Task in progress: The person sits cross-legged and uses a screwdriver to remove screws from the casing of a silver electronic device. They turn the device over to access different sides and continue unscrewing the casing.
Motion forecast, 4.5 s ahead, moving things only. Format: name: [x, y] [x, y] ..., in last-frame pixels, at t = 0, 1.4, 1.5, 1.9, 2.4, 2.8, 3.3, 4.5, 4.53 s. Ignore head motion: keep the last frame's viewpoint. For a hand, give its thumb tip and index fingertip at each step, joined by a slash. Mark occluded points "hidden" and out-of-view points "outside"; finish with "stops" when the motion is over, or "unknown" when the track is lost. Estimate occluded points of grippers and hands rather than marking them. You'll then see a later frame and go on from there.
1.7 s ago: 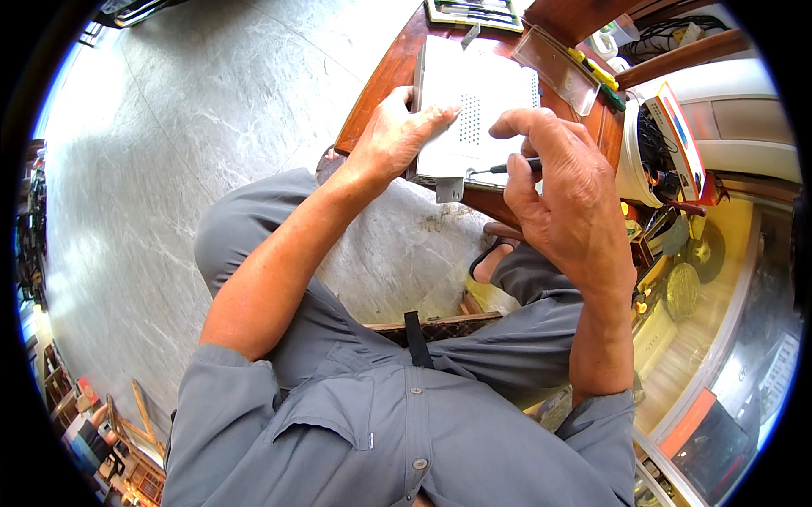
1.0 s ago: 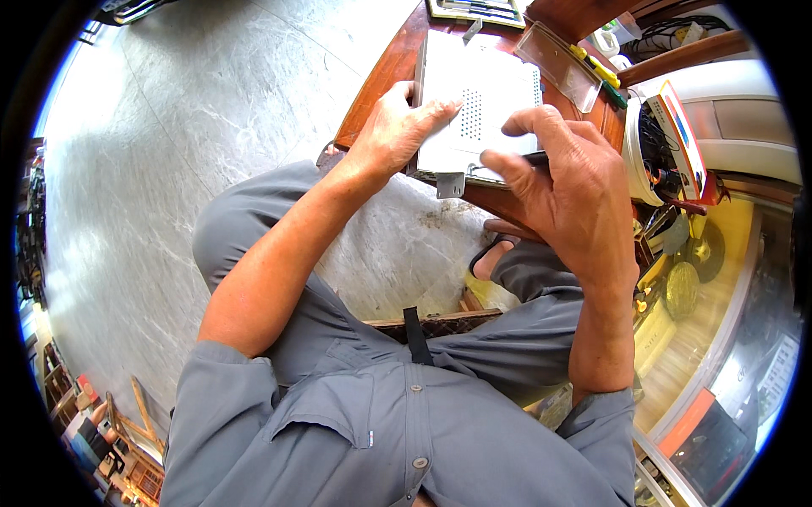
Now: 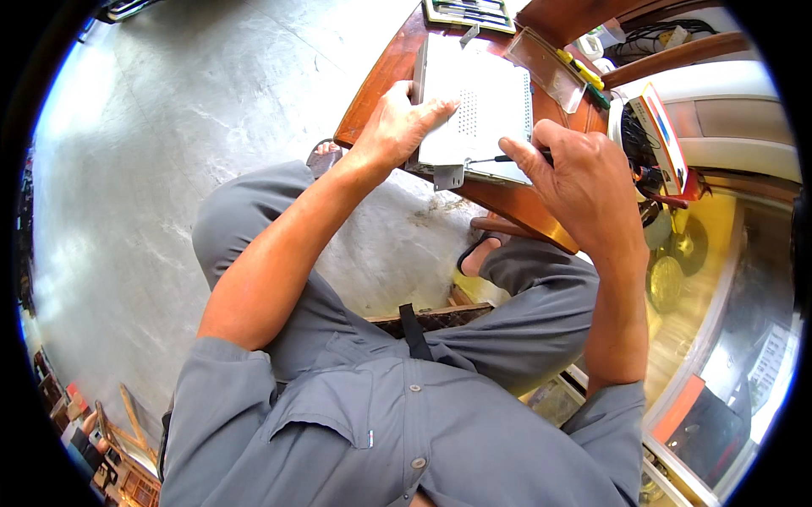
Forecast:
black-handled precision screwdriver: [506, 158] [502, 148] [501, 148] [516, 132] [495, 148] [499, 147] stops
left hand: [459, 102]/[428, 95] [462, 93]/[436, 96] [463, 92]/[439, 96] stops
right hand: [506, 144]/[552, 166] [503, 137]/[538, 148] [500, 136]/[532, 139] [497, 130]/[528, 131] [489, 135]/[520, 135] [501, 139]/[534, 143] [502, 135]/[534, 140] [513, 143]/[542, 143] [510, 145]/[538, 142]

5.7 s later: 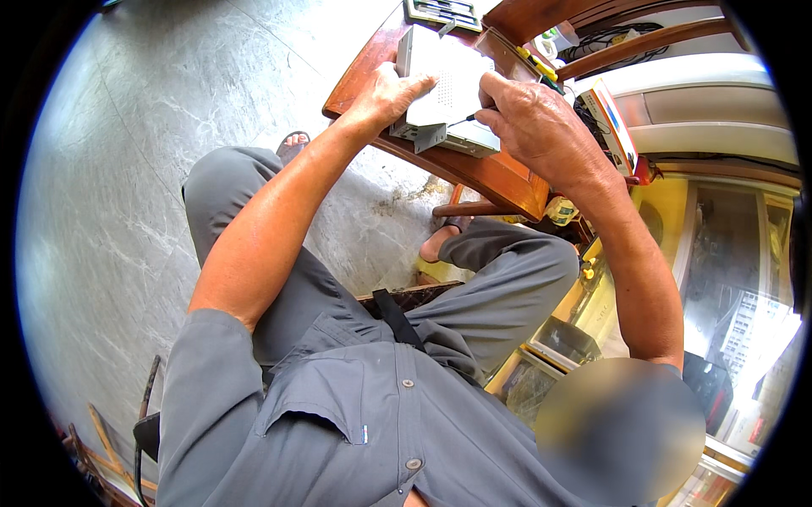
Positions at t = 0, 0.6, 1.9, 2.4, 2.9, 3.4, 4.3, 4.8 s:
black-handled precision screwdriver: [472, 117] [477, 114] [492, 110] [471, 115] [473, 115] [474, 119] [475, 115] [482, 119]
right hand: [475, 113]/[494, 105] [483, 95]/[482, 90] [473, 100]/[471, 86] [480, 93]/[474, 85] [484, 99]/[477, 73] [482, 109]/[503, 114] [488, 94]/[476, 77] [485, 105]/[505, 111]

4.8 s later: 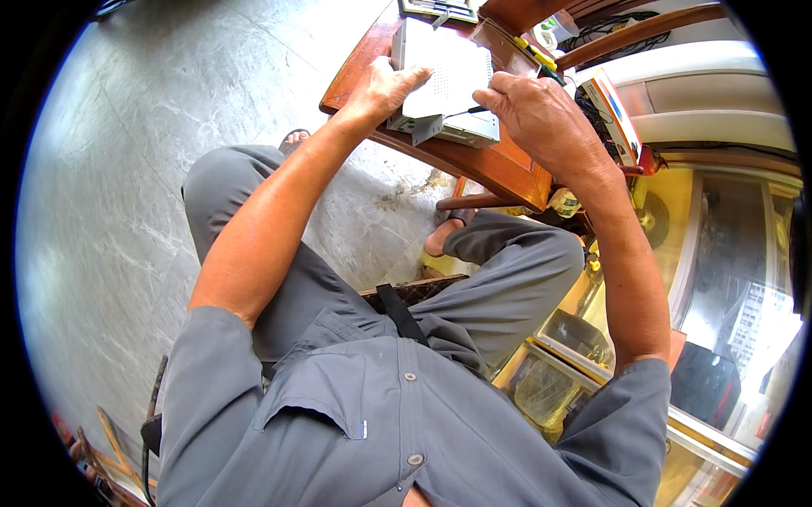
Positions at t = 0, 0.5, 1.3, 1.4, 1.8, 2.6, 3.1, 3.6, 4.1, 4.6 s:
black-handled precision screwdriver: [477, 109] [455, 111] [450, 101] [451, 101] [456, 94] [460, 100] [450, 102] [457, 101] stops
left hand: [437, 68]/[415, 75] [436, 73]/[400, 74] [436, 111]/[432, 98] [438, 127]/[425, 104] [431, 108]/[428, 103] stops
right hand: [480, 94]/[500, 100] [462, 95]/[477, 94] [452, 69]/[460, 68] [451, 69]/[460, 71] [441, 72]/[467, 69] [455, 71]/[497, 101] [457, 89]/[467, 83] [446, 78]/[488, 87] [457, 85]/[476, 77] [451, 76]/[486, 82]

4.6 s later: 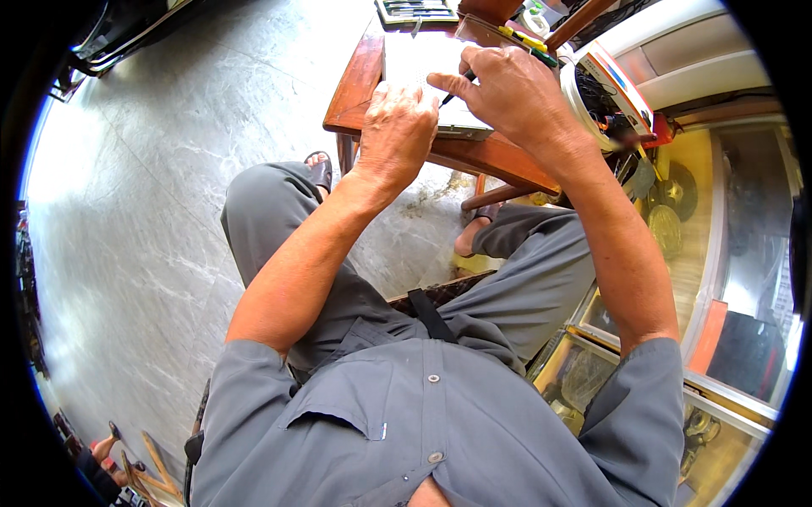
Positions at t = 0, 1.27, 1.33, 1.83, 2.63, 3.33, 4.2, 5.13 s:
black-handled precision screwdriver: [450, 96] [449, 99] [449, 99] [518, 74] [542, 91] [536, 93] [536, 92] [583, 86]
left hand: [431, 111]/[424, 107] [433, 113]/[425, 110] [433, 114]/[425, 111] [433, 114]/[421, 109] [411, 121]/[407, 119] [413, 114]/[397, 113] [415, 104]/[400, 103] [512, 59]/[504, 56]
right hand: [435, 77]/[472, 75] [446, 83]/[460, 79] [447, 84]/[460, 81] [527, 65]/[526, 72] [557, 86]/[546, 91] [546, 84]/[536, 88] [547, 82]/[537, 86] [597, 85]/[585, 89]

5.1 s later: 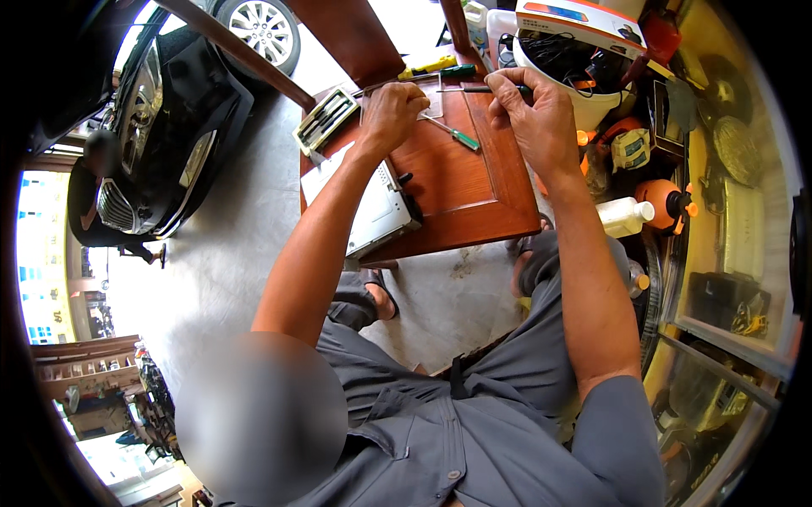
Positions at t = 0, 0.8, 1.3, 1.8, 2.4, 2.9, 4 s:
left hand: [427, 101]/[424, 100] [423, 108]/[414, 106] [425, 112]/[410, 111] stops

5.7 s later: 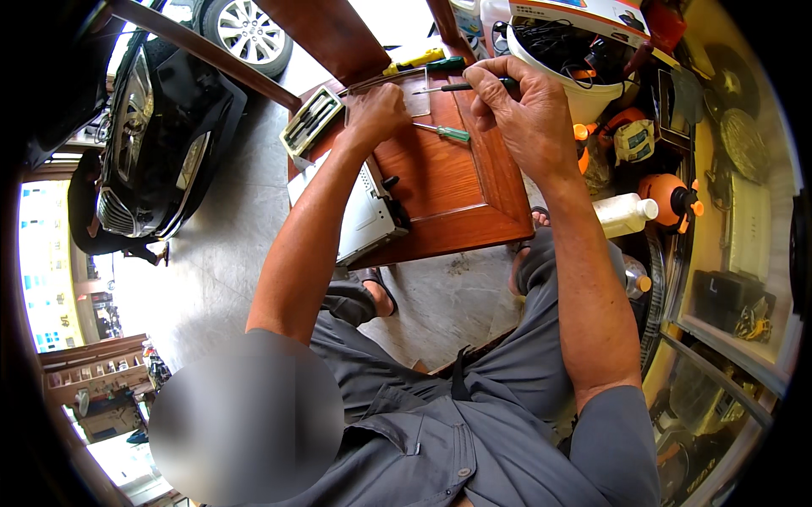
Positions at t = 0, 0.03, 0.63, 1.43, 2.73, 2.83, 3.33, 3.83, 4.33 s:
black-handled precision screwdriver: [462, 86] [463, 86] [438, 86] [330, 134] [331, 191] [331, 195] [333, 199] [333, 199] [330, 225]
left hand: [401, 111]/[392, 112] [402, 111]/[392, 113] [320, 169]/[320, 165] [287, 221]/[299, 205] [303, 226]/[320, 222] [304, 225]/[322, 221] [306, 226]/[323, 223] [316, 227]/[329, 221] [343, 242]/[341, 235]
right hand: [469, 71]/[468, 81] [470, 71]/[469, 81] [466, 69]/[459, 74] [354, 126]/[339, 119] unknown

